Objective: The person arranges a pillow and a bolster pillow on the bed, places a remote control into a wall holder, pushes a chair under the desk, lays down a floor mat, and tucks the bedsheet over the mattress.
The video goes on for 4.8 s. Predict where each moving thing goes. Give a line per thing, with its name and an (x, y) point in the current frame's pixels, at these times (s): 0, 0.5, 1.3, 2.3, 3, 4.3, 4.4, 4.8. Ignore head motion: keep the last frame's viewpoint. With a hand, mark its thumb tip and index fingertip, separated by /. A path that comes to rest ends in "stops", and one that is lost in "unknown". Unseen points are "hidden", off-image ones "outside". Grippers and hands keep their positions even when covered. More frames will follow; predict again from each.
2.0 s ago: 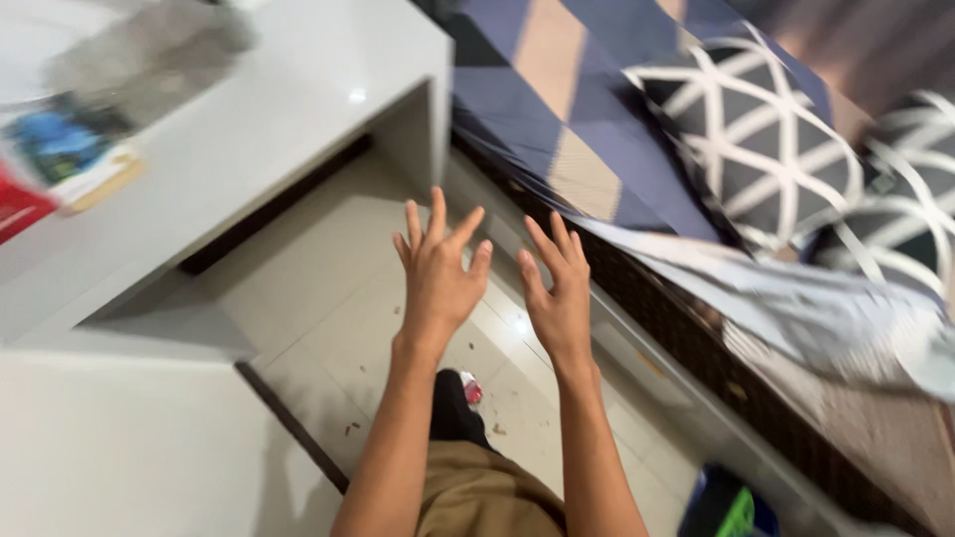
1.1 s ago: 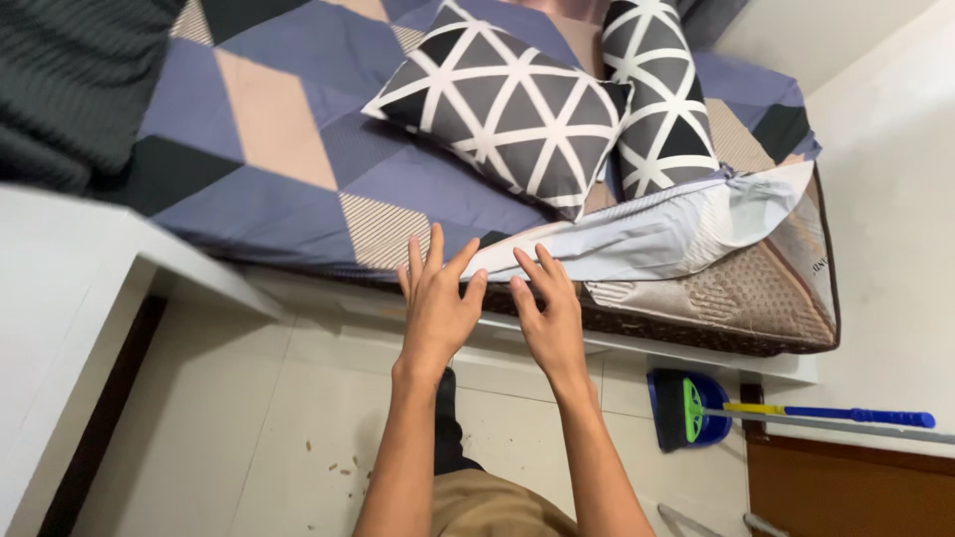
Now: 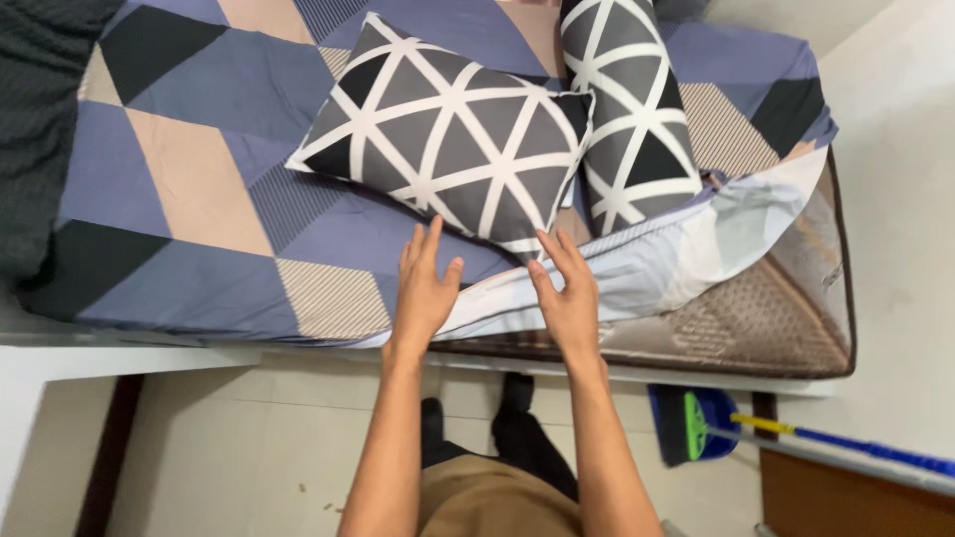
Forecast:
grey and white patterned rectangular pillow: (451, 131) (451, 131) (465, 132) (432, 136) (414, 149) (427, 129) stops
left hand: (460, 263)/(436, 219) (464, 227)/(453, 214) (469, 224)/(458, 228) (361, 210)/(340, 197) (438, 205)/(406, 168) (444, 189)/(431, 160) stops
right hand: (531, 265)/(542, 232) (567, 239)/(569, 218) (546, 239)/(562, 212) (418, 285)/(414, 265) (453, 196)/(450, 149) (472, 171)/(460, 145) stops

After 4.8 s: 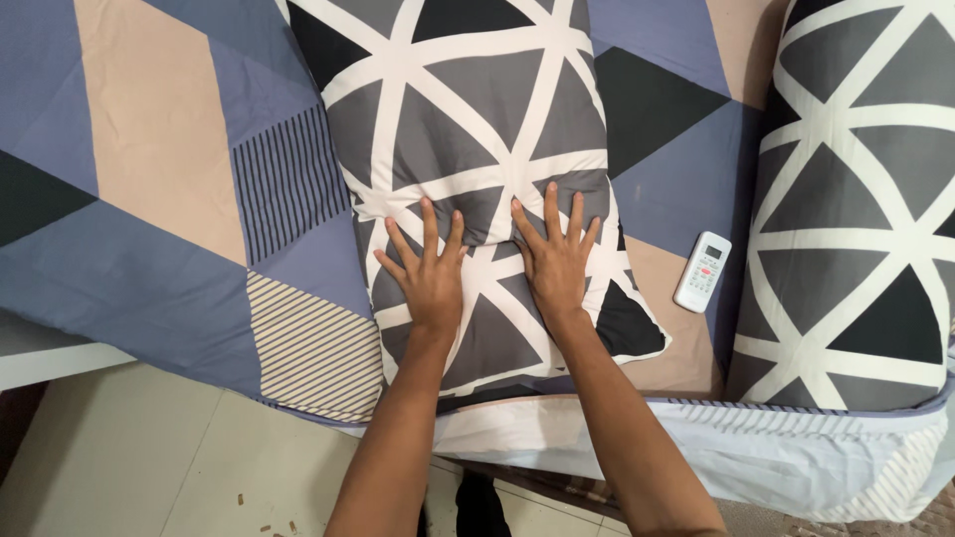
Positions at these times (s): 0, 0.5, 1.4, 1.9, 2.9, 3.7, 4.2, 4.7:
grey and white patterned rectangular pillow: (475, 176) (481, 175) (227, 136) outside outside outside stops
left hand: (467, 254)/(462, 215) (441, 235)/(437, 206) (106, 115)/(105, 69) outside (119, 98)/(87, 34) outside outside outside
right hand: (518, 243)/(513, 205) (508, 224)/(500, 187) (196, 158)/(187, 114) outside (123, 116)/(114, 64) outside outside outside

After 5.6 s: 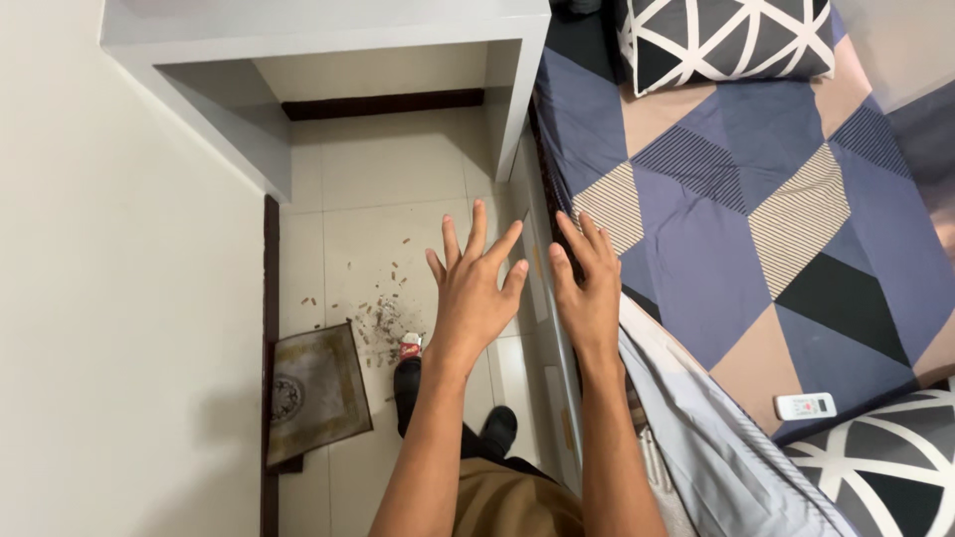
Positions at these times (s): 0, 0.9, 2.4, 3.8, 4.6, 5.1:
white remote control: (806, 406) (806, 406) (806, 406) (806, 406) (806, 406) (753, 445)
left hand: (526, 267)/(519, 224) (510, 312)/(508, 261) (554, 386)/(556, 331) outside/(789, 508) (710, 431)/(719, 424) (699, 435)/(718, 422)
right hand: (554, 245)/(563, 212) (540, 288)/(548, 256) (571, 374)/(586, 336) outside (702, 456)/(727, 460) (701, 448)/(723, 451)

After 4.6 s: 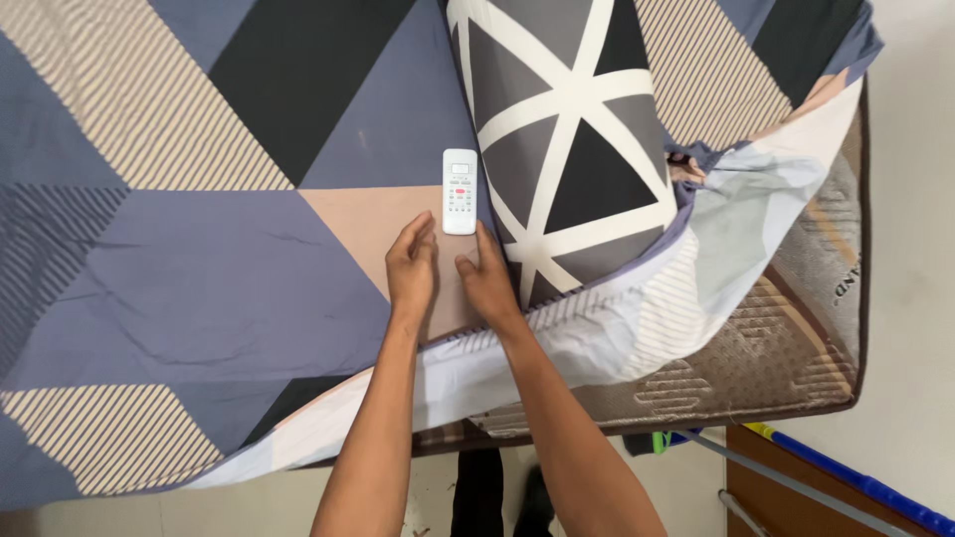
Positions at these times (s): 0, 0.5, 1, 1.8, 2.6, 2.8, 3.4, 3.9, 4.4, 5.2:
white remote control: (460, 191) (448, 196) (423, 249) hidden hidden hidden hidden hidden hidden hidden
left hand: (427, 238)/(426, 217) (442, 237)/(433, 203) (430, 261)/(399, 222) outside outside outside outside outside outside outside
right hand: (459, 258)/(477, 220) (457, 244)/(469, 214) (454, 263)/(453, 226) outside/(466, 518) outside outside outside outside outside outside

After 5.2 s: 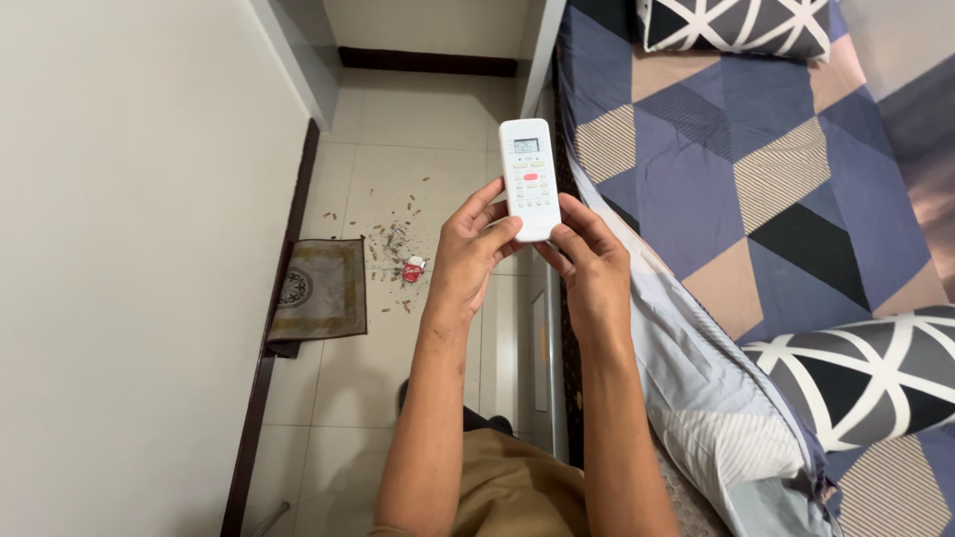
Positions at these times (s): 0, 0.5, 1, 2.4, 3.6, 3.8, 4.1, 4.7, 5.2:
white remote control: (530, 179) (532, 173) (490, 142) (469, 140) (699, 388) (749, 468) outside outside outside
left hand: (516, 219)/(510, 179) (513, 210)/(511, 173) (474, 183)/(481, 146) (453, 185)/(465, 142) (639, 387)/(670, 346) (676, 447)/(716, 413) outside outside outside
right hand: (559, 229)/(560, 200) (557, 216)/(558, 191) (504, 192)/(523, 165) (481, 192)/(498, 175) (666, 431)/(690, 405) (704, 501)/(728, 480) outside outside outside

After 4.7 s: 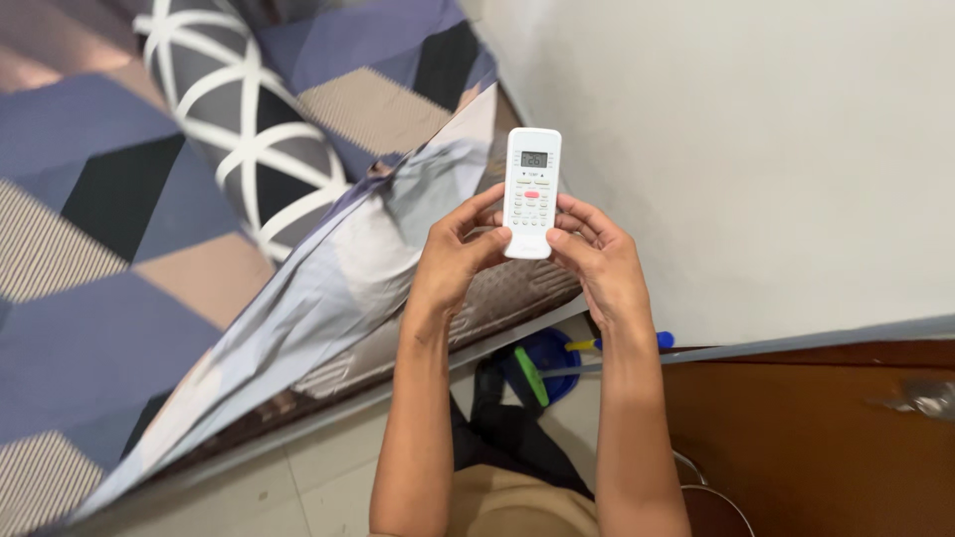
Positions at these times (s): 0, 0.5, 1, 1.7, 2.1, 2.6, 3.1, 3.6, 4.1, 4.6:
white remote control: (531, 192) (670, 39) outside outside outside outside outside hidden hidden hidden
purple geometric bedsheet: (164, 261) (164, 261) (164, 261) (164, 261) (164, 261) (164, 261) (164, 261) (164, 261) (118, 238) (125, 246)
left hand: (508, 234)/(505, 188) (624, 79)/(636, 39) outside outside outside outside (522, 34)/outside (314, 190)/(298, 161) (312, 262)/(298, 237) (335, 295)/(337, 272)
right hand: (554, 230)/(555, 202) (669, 94)/(676, 69) outside outside outside outside (608, 6)/outside (401, 132)/(394, 106) (349, 236)/(323, 216) (355, 255)/(353, 246)

